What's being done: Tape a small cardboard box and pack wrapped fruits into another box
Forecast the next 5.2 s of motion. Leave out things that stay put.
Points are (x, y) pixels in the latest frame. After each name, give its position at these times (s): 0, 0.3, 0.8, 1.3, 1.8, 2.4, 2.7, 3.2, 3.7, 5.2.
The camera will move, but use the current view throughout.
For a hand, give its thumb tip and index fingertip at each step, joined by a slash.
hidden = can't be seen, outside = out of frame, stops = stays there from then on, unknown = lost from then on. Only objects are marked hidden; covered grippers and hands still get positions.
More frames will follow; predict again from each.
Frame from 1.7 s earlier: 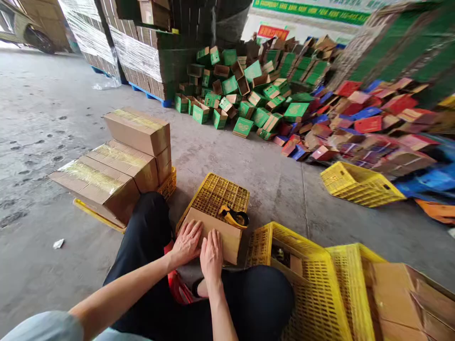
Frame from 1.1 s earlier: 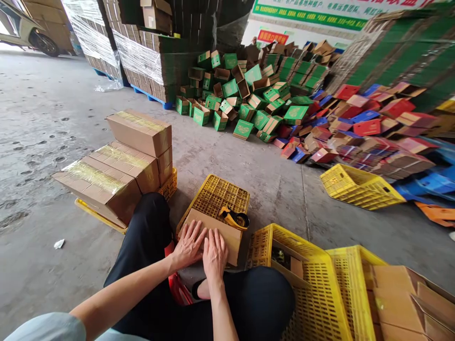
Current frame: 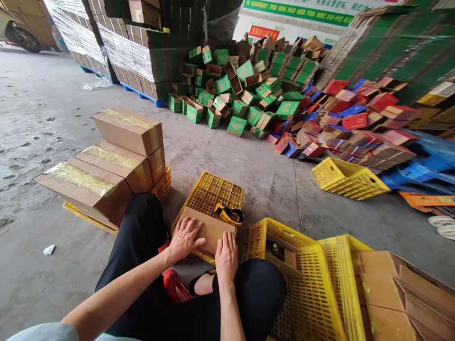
small brown cardboard box: (205, 234) (205, 233) (205, 234) (205, 233) (204, 233) (206, 235) (204, 235) (207, 233) (207, 232) (210, 224)
left hand: (204, 239)/(203, 223) (205, 246)/(205, 227) (201, 253)/(204, 230) (188, 245)/(185, 225) (197, 254)/(203, 233) (193, 251)/(204, 234) (196, 252)/(204, 235) (194, 254)/(205, 233) (186, 242)/(186, 221) (208, 231)/(204, 207)
right hand: (220, 241)/(224, 230) (211, 243)/(221, 231) (205, 249)/(217, 233) (205, 248)/(216, 233) (204, 250)/(209, 236) (201, 251)/(207, 235) (202, 253)/(206, 237) (202, 250)/(207, 235) (194, 244)/(201, 229) (233, 236)/(236, 231)

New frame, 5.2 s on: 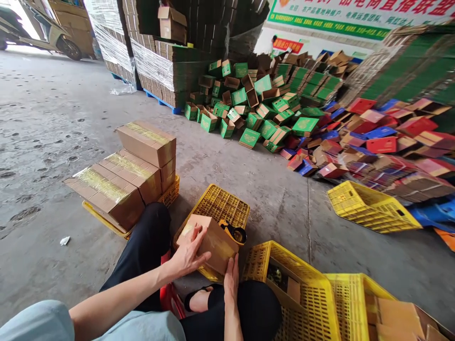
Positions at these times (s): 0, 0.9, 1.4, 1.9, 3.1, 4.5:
small brown cardboard box: (210, 242) (222, 247) (225, 252) (213, 242) (212, 252) (207, 251)
left hand: (206, 251)/(205, 226) (206, 248)/(208, 231) (214, 264)/(210, 231) unknown
right hand: (231, 258)/(235, 252) (238, 256)/(238, 247) (242, 263)/(240, 253) (214, 245)/(222, 234) (241, 264)/(246, 254) (195, 249)/(192, 237)

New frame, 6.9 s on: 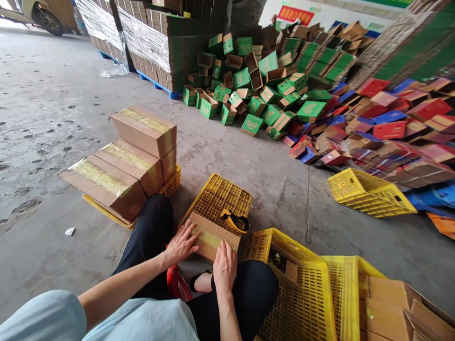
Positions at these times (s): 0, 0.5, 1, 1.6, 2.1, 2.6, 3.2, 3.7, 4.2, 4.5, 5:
left hand: (199, 248)/(201, 231) (198, 243)/(202, 229) (195, 224)/(192, 212) (191, 215)/(193, 222) (195, 221)/(193, 212) (194, 219)/(193, 211) (190, 221)/(190, 219) (188, 215)/(192, 224) (188, 214)/(193, 222) (192, 220)/(191, 216) (201, 240)/(201, 222)
right hand: (219, 248)/(220, 239) (220, 250)/(224, 240) (235, 243)/(232, 244) (239, 245)/(232, 245) (233, 245)/(239, 242) (206, 243)/(216, 232) (187, 238)/(192, 223) (182, 236)/(184, 219) (183, 233)/(187, 218) (189, 239)/(191, 223) (198, 248)/(200, 233)

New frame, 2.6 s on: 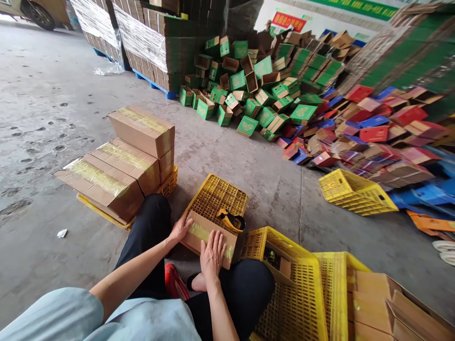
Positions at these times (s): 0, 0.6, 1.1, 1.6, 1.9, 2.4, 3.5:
left hand: (192, 219)/(191, 211) (188, 221)/(188, 219) (186, 215)/(190, 223) (186, 214)/(191, 222) (190, 220)/(188, 216) (199, 239)/(198, 222) (210, 266)/(214, 242)
right hand: (204, 242)/(213, 231) (185, 238)/(190, 223) (180, 236)/(182, 219) (181, 233)/(184, 218) (186, 238)/(189, 222) (196, 247)/(198, 232) (223, 245)/(233, 248)

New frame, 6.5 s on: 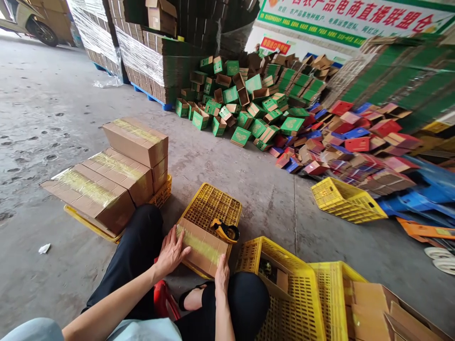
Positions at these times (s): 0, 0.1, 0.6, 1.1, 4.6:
left hand: (188, 248)/(183, 228) (188, 246)/(182, 227) (189, 237)/(184, 226) (188, 240)/(184, 229) (190, 227)/(187, 219)
right hand: (225, 253)/(221, 251) (221, 256)/(224, 248) (192, 253)/(196, 242) unknown

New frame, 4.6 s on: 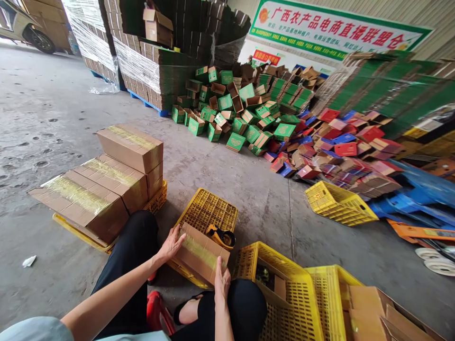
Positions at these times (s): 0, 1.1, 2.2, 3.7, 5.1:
left hand: (184, 233)/(181, 224) (181, 235)/(181, 233) (193, 261)/(190, 237) (180, 272)/(194, 254) (175, 268)/(185, 251)
right hand: (221, 256)/(226, 251) (218, 258)/(227, 249) (219, 260)/(227, 254) (190, 268)/(193, 254) (187, 271)/(195, 259)

